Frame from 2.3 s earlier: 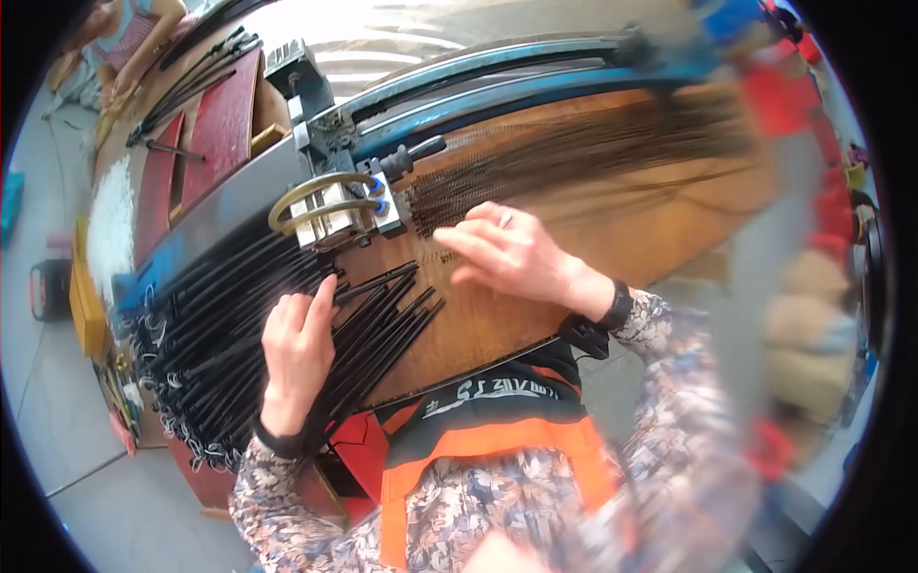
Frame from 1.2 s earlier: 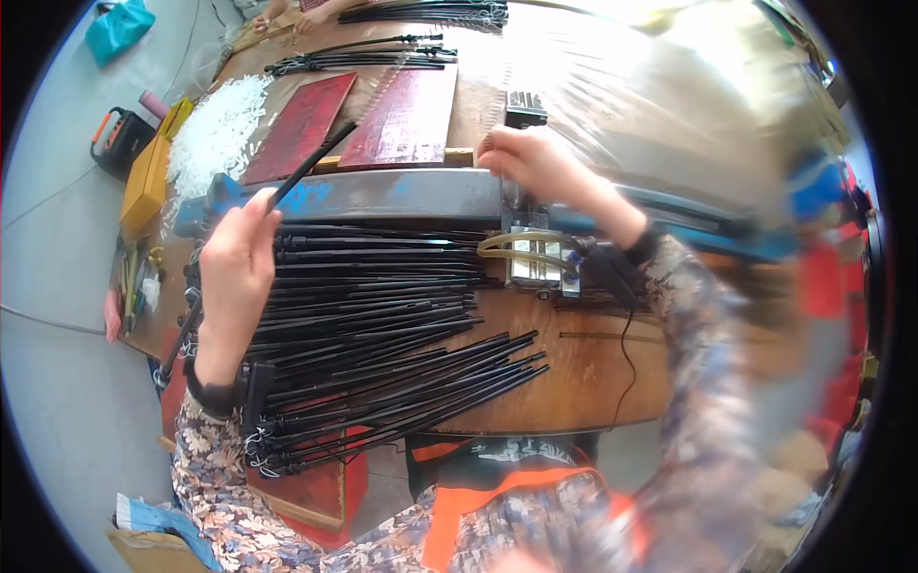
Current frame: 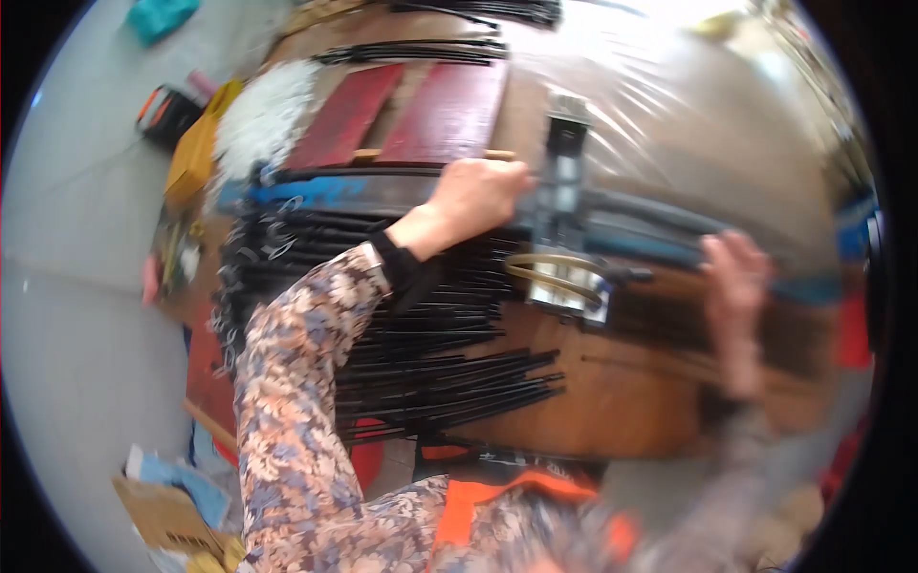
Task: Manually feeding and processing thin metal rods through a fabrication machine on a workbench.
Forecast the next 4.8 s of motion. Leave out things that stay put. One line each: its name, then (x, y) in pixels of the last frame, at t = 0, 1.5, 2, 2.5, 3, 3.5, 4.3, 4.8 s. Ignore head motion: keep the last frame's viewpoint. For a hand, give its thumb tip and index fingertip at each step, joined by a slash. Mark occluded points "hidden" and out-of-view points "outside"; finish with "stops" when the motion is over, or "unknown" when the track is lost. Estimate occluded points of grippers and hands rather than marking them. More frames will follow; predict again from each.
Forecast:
black umbrella shaft: (427, 425) (414, 430) (400, 455) (432, 441) (432, 380) (527, 203) (475, 242) (320, 176)
long thin coil spring: hidden hidden hidden hidden (700, 379) (725, 335) (727, 352) (638, 200)
left hand: (529, 185)/(510, 186) (497, 425)/(486, 419) (518, 443)/(511, 435) (535, 434)/(535, 426) (514, 417)/(510, 412) (586, 239)/(617, 230) (545, 277)/(595, 263) (330, 185)/(342, 154)
right hand: (712, 265)/(713, 242) (594, 387)/(587, 380) (597, 397)/(593, 389) (618, 400)/(614, 391) (599, 419)/(592, 405) (684, 312)/(714, 276) (662, 325)/(684, 301) (696, 283)/(697, 265)

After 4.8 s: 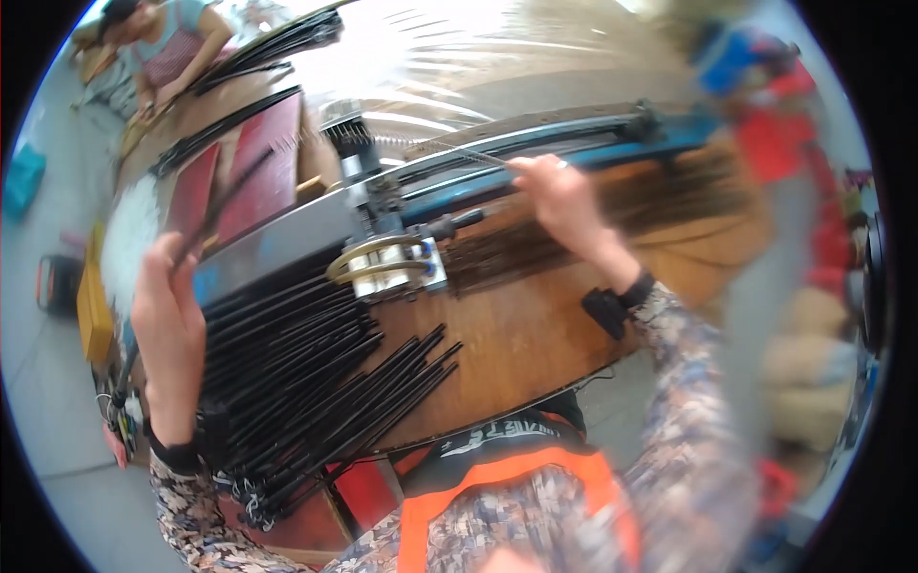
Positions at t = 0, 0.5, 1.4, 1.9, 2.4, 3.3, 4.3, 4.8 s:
black umbrella shaft: (179, 262) (174, 310) (259, 216) (252, 220) (272, 223) hidden hidden hidden
black umbrella shaft: hidden (353, 439) (353, 439) (353, 439) (353, 439) (351, 448) (373, 428) (388, 424)
long thin coil spring: (402, 142) (291, 56) (499, 156) (474, 146) hidden hidden hidden hidden
left hand: (179, 261)/(176, 236) (186, 291)/(179, 275) (378, 177)/(369, 181) (361, 180)/(348, 188) (362, 188)/(348, 196) (419, 400)/(398, 396) (411, 401)/(416, 386) (429, 413)/(439, 385)
right hand: (524, 176)/(513, 161) (399, 150)/(402, 145) (650, 131)/(655, 133) (588, 213)/(580, 191) (524, 240)/(515, 224) (518, 310)/(496, 303) (517, 339)/(511, 313) (519, 365)/(504, 351)

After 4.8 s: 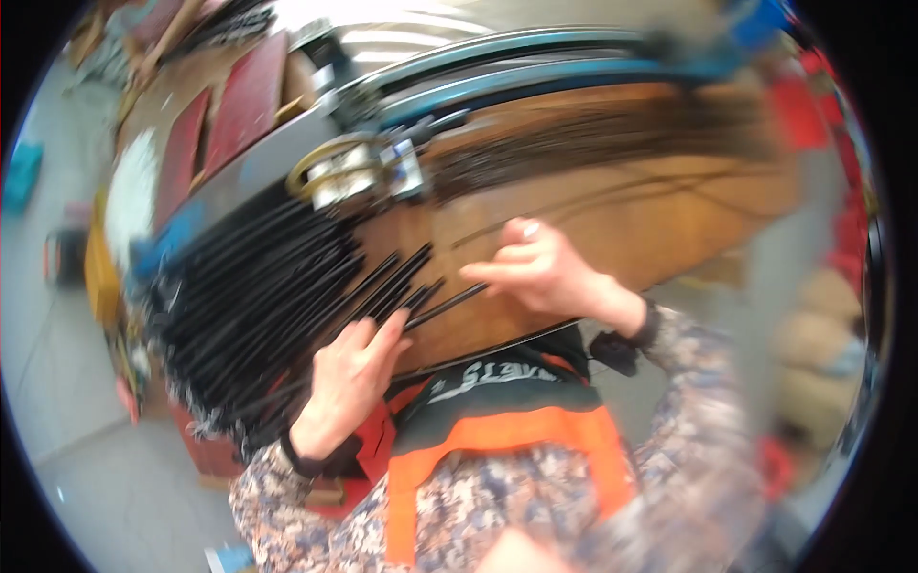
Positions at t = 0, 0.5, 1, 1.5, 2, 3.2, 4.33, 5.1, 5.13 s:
black umbrella shaft: (344, 358) (390, 226) (448, 396) (349, 294) (163, 327) (212, 283) (250, 251) (206, 253) (206, 253)
long thin coil spring: (617, 193) (642, 199) (627, 285) (572, 236) (240, 74) (428, 165) hidden hidden hidden
left hand: (400, 344)/(404, 313) (419, 209)/(450, 184) (499, 324)/(526, 305) (360, 266)/(385, 244) (171, 307)/(164, 290) (333, 202)/(333, 187) (343, 190)/(333, 194) (298, 240)/(292, 235) (324, 275)/(320, 270)
right hand: (495, 286)/(473, 271) (554, 175)/(564, 131) (565, 274)/(576, 255) (465, 245)/(467, 208) (350, 164)/(345, 162) (610, 103)/(612, 102) (509, 220)/(498, 201) (484, 307)/(476, 300) (481, 310)/(472, 304)

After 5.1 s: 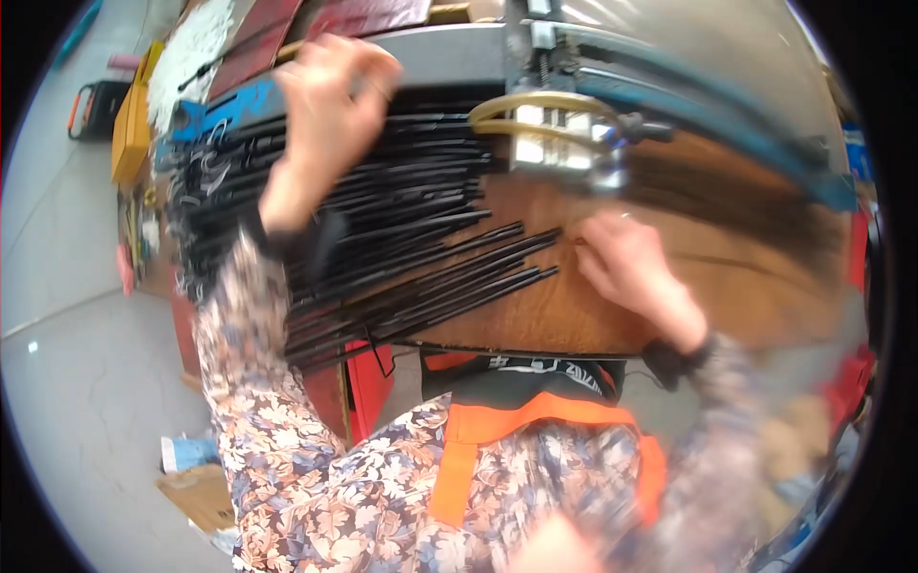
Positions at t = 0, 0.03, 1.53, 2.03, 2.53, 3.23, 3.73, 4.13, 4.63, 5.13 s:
black umbrella shaft: (423, 324) (423, 324) (400, 358) (459, 173) (509, 74) (376, 122) (392, 166) (113, 168) (209, 165) (322, 50)
long thin coil spring: (710, 261) (707, 260) hidden (748, 243) (782, 264) (794, 264) (764, 260) hidden outside (685, 69)
left hand: (393, 69)/(388, 59) (422, 117)/(419, 109) (495, 314)/(496, 304) (492, 184)/(532, 160) (558, 101)/(622, 94) (382, 151)/(446, 100) (405, 179)/(482, 143) (108, 162)/(98, 136) (225, 146)/(216, 119) (528, 31)/(504, 29)
right hand: (589, 253)/(584, 240) (584, 255)/(577, 243) (588, 261)/(578, 245) (671, 195)/(706, 160) (666, 207)/(720, 143) (655, 169)/(668, 146) (629, 186)/(641, 147) (609, 28)/(596, 18) (575, 22)/(576, 23) (792, 133)/(794, 131)

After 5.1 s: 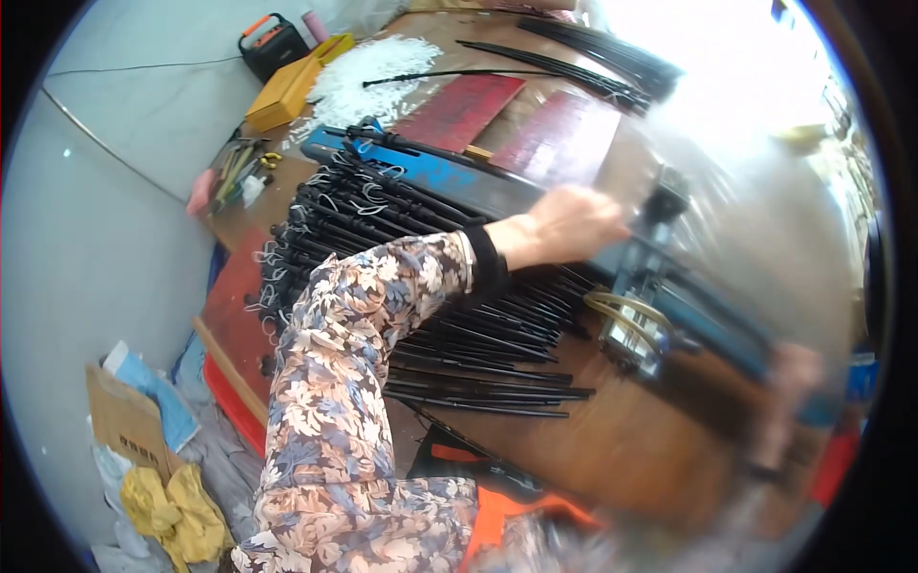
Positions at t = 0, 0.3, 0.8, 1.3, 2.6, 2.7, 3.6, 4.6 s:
black umbrella shaft: (495, 172) (490, 176) (495, 176) (527, 193) hidden hidden hidden hidden
black umbrella shaft: hidden hidden hidden hidden (438, 268) (442, 276) (440, 365) (493, 361)
long thin coil spring: (703, 286) (699, 287) (685, 266) hidden hidden hidden hidden hidden
bundle of long coil springs: (742, 419) (742, 419) (742, 419) (742, 419) (695, 432) (697, 441) (707, 432) (707, 432)
left hand: (620, 230)/(607, 222) (620, 234)/(605, 228) (594, 219)/(582, 214) (595, 218)/(581, 211) (481, 296)/(477, 280) (482, 308)/(487, 295) (478, 392)/(507, 379) (465, 406)/(465, 393)
right hand: (786, 347)/(788, 345) (781, 347)/(783, 344) (695, 379)/(702, 366) (661, 350)/(668, 337) (626, 443)/(634, 442) (602, 451)/(609, 443) (572, 425)/(585, 406) (577, 440)/(583, 428)

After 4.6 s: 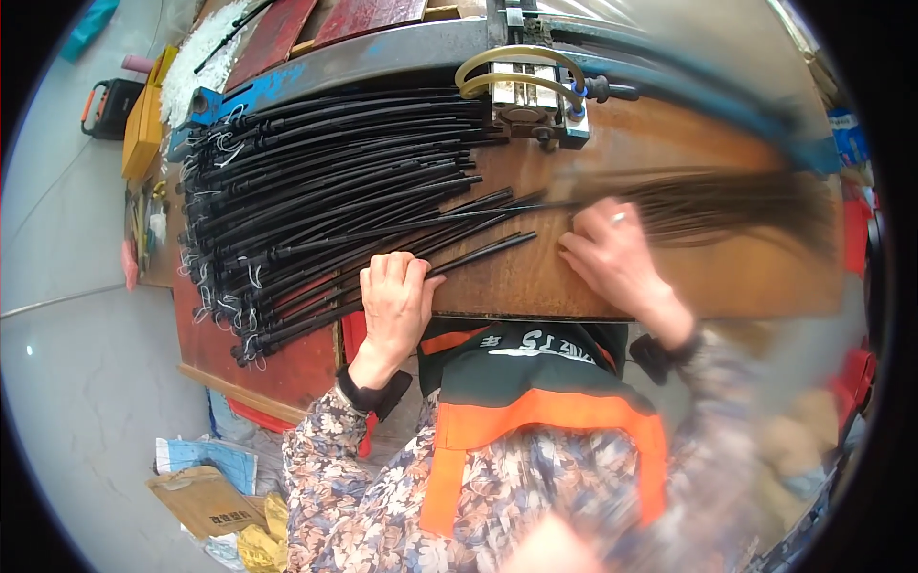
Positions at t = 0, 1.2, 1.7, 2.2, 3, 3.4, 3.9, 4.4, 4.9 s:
black umbrella shaft: (402, 225) (402, 225) (402, 225) (402, 225) (402, 225) (402, 225) (402, 225) (430, 208) (450, 215)
black umbrella shaft: (387, 289) (442, 238) (432, 210) (432, 210) (432, 210) (432, 210) (432, 210) (431, 215) (452, 222)
black umbrella shaft: hidden hidden (417, 303) (442, 289) (435, 218) (435, 218) (435, 218) (432, 223) (453, 229)
black umbrella shaft: hidden hidden hidden hidden (419, 290) (455, 295) (453, 286) (436, 234) (455, 236)
left hand: (436, 279)/(427, 266) (508, 231)/(518, 209) (481, 281)/(480, 271) (537, 278)/(539, 270) (473, 278)/(465, 272) (504, 290)/(502, 281) (534, 277)/(532, 259) (516, 205)/(522, 198) (563, 219)/(555, 192)
right hand: (574, 260)/(572, 242) (589, 246)/(592, 207) (589, 275)/(581, 252) (592, 272)/(579, 244) (590, 265)/(588, 250) (602, 262)/(594, 233) (609, 258)/(601, 221) (610, 211)/(608, 187) (640, 194)/(628, 149)

